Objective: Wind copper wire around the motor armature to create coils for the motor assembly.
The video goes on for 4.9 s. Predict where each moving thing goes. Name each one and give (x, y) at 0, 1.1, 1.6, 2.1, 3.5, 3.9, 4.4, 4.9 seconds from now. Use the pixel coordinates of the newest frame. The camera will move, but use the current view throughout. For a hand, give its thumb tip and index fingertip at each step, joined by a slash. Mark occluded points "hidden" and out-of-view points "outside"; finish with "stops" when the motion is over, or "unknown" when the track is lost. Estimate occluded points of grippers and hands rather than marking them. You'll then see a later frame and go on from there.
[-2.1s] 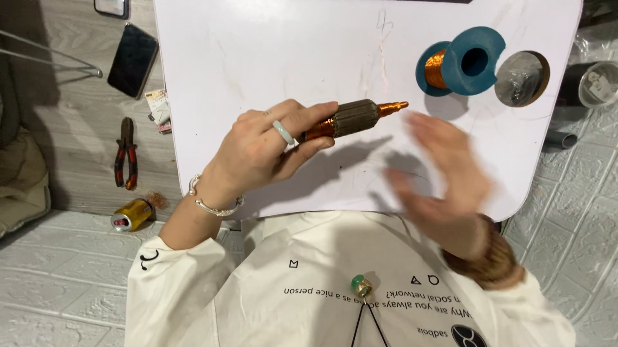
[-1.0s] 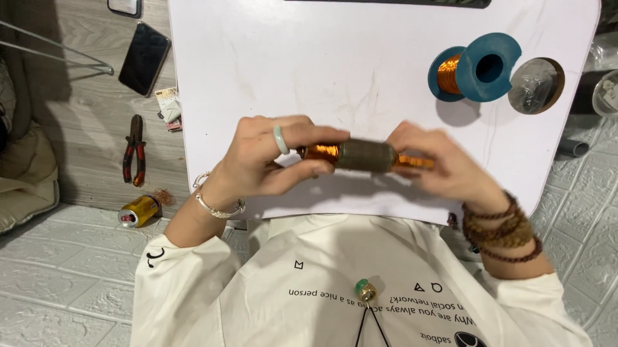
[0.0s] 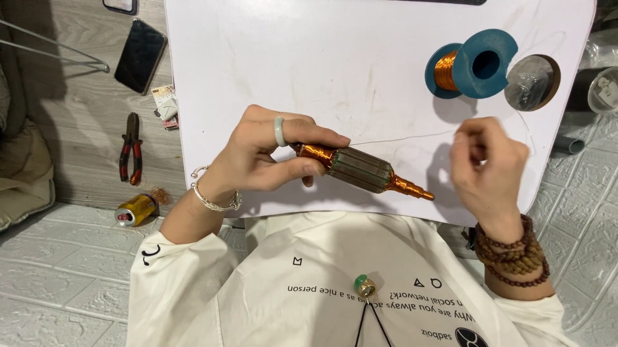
copper-wound motor armature: (358, 169) (371, 147) (367, 143) (364, 111) (372, 142) (371, 143) (356, 135) (357, 113)
thin copper wire strand: (415, 138) (345, 202) (345, 202) (370, 131) (407, 110) (393, 110) (391, 95) (464, 123)
left hand: (321, 167)/(341, 141) (342, 155)/(352, 125) (343, 154)/(341, 132) (336, 126)/(343, 98) (339, 148)/(359, 118) (335, 152)/(356, 119) (316, 136)/(345, 111) (325, 127)/(340, 94)
right hand: (463, 134)/(458, 139) (366, 170)/(373, 116) (368, 155)/(368, 121) (392, 142)/(386, 142) (446, 95)/(447, 95) (422, 108)/(414, 103) (382, 124)/(382, 125) (539, 132)/(549, 132)

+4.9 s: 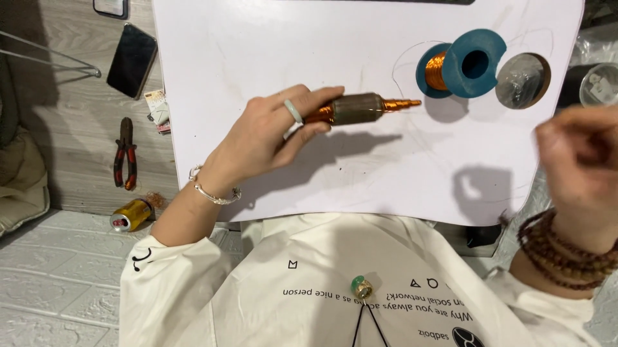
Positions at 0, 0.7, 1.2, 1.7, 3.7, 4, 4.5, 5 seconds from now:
copper-wound motor armature: (354, 109) (356, 114) (359, 124) (369, 154) (367, 151) (346, 113) (327, 90) (343, 107)
thin copper wire strand: (464, 118) (479, 109) (447, 100) (402, 87) (435, 114) (403, 150) (442, 119) (398, 88)
left hand: (322, 123)/(337, 89) (329, 134)/(344, 99) (330, 143)/(347, 105) (343, 169)/(364, 131) (330, 161)/(350, 125) (309, 128)/(322, 96) (303, 104)/(308, 81) (319, 119)/(325, 97)
right hand: (540, 126)/(550, 126) (564, 108)/(568, 109) (459, 147)/(500, 95) (376, 140)/(377, 133) (532, 88)/(535, 106) (436, 149)/(449, 167) (521, 139)/(516, 140) (530, 135)/(543, 104)

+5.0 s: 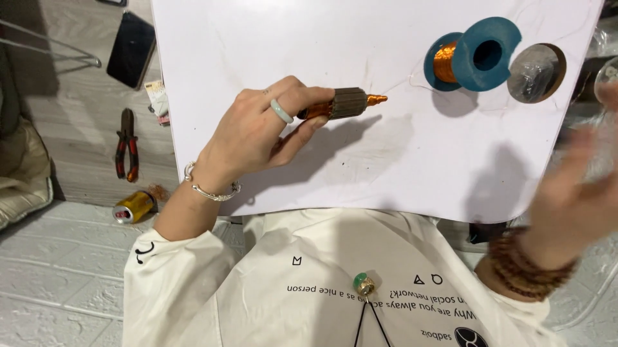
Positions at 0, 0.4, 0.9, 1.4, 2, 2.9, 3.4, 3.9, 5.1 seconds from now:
copper-wound motor armature: (346, 103) (351, 111) (353, 128) (370, 142) (344, 104) (334, 103) (333, 127) (347, 118) (349, 103)
thin copper wire strand: (404, 83) (406, 78) (409, 83) (415, 81) (452, 146) (445, 117) (443, 107) (456, 140) (388, 139)
left hand: (320, 116)/(326, 92) (330, 129)/(337, 103) (319, 137)/(331, 113) (335, 151)/(349, 129) (311, 118)/(315, 95) (303, 113)/(309, 89) (292, 133)/(296, 104) (314, 133)/(313, 107) (317, 117)/(316, 92)
right hand: (545, 134)/(560, 101) (367, 121)/(367, 104) (362, 128)/(355, 128) (459, 77)/(468, 59) (441, 223)/(446, 217) unknown

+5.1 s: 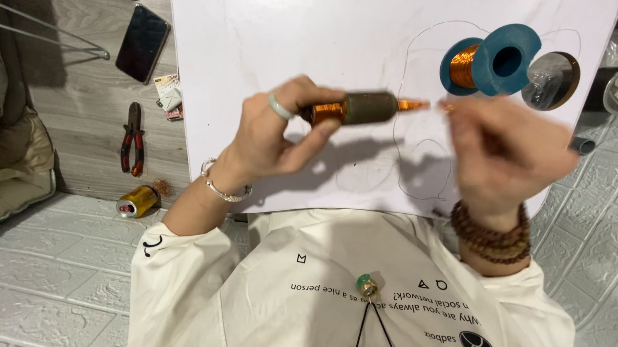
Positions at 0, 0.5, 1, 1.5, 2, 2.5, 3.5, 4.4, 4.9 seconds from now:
copper-wound motor armature: (367, 108) (361, 109) (382, 159) (355, 113) (352, 97) (363, 107) (363, 110) (348, 91) (377, 144)
thin copper wire strand: (402, 145) (408, 173) (422, 109) (451, 141) (432, 154) (433, 151) (446, 167) (466, 161) (468, 155)
left hand: (333, 121)/(334, 96) (326, 125)/(326, 97) (338, 165)/(345, 140) (314, 132)/(310, 100) (318, 124)/(306, 100) (331, 137)/(322, 113) (332, 136)/(331, 111) (297, 97)/(299, 74) (348, 144)/(355, 125)
right hand: (460, 110)/(445, 113) (441, 221)/(426, 211) (506, 92)/(516, 65) (534, 144)/(526, 151) (512, 193)/(503, 189) (492, 182)/(520, 112) (520, 197)/(493, 189) (465, 134)/(458, 130) unknown

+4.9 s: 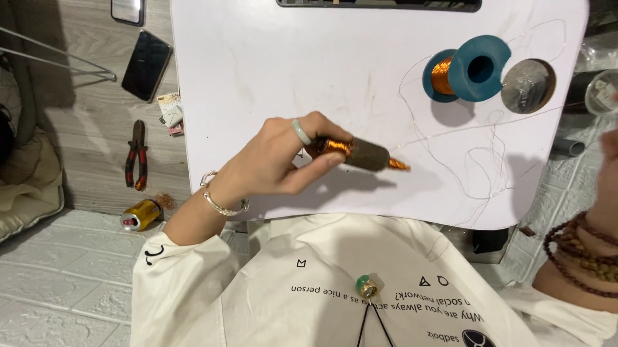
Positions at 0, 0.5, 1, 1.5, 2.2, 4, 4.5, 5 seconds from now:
copper-wound motor armature: (365, 155) (365, 161) (349, 100) (345, 147) (296, 61) (314, 64) (347, 71) (354, 67)
thin copper wire strand: (459, 165) (461, 161) (474, 133) (463, 132) (444, 129) (431, 132) (435, 107) (419, 91)
left hand: (338, 156)/(344, 138) (332, 156)/(341, 137) (326, 113)/(326, 93) (309, 131)/(313, 115) (268, 52)/(265, 56) (296, 54)/(286, 53) (330, 75)/(325, 65) (338, 79)/(331, 62)

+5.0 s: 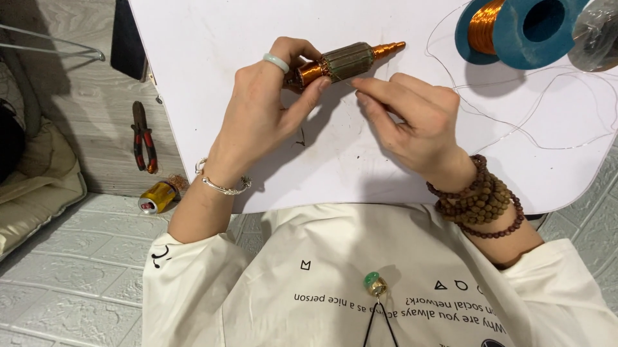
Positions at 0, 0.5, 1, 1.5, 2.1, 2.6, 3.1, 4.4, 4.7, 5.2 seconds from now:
copper-wound motor armature: (346, 63) (344, 65) (345, 61) (300, 69) (301, 84) (244, 100) (284, 182) hidden hidden hidden
thin copper wire strand: (435, 92) (346, 94) (341, 101) (346, 87) (372, 114) (390, 129) hidden (416, 243) (416, 231) (404, 224)
left hand: (325, 80)/(315, 59) (318, 68)/(316, 48) (317, 58)/(316, 31) (294, 30)/(310, 5) (305, 66)/(327, 21) (266, 102)/outside unknown
right hand: (364, 90)/(357, 84) (367, 102)/(358, 99) (357, 112)/(350, 109) (373, 109)/(366, 105) (419, 152)/(414, 144) (463, 184)/(445, 170) (414, 96)/outside unknown

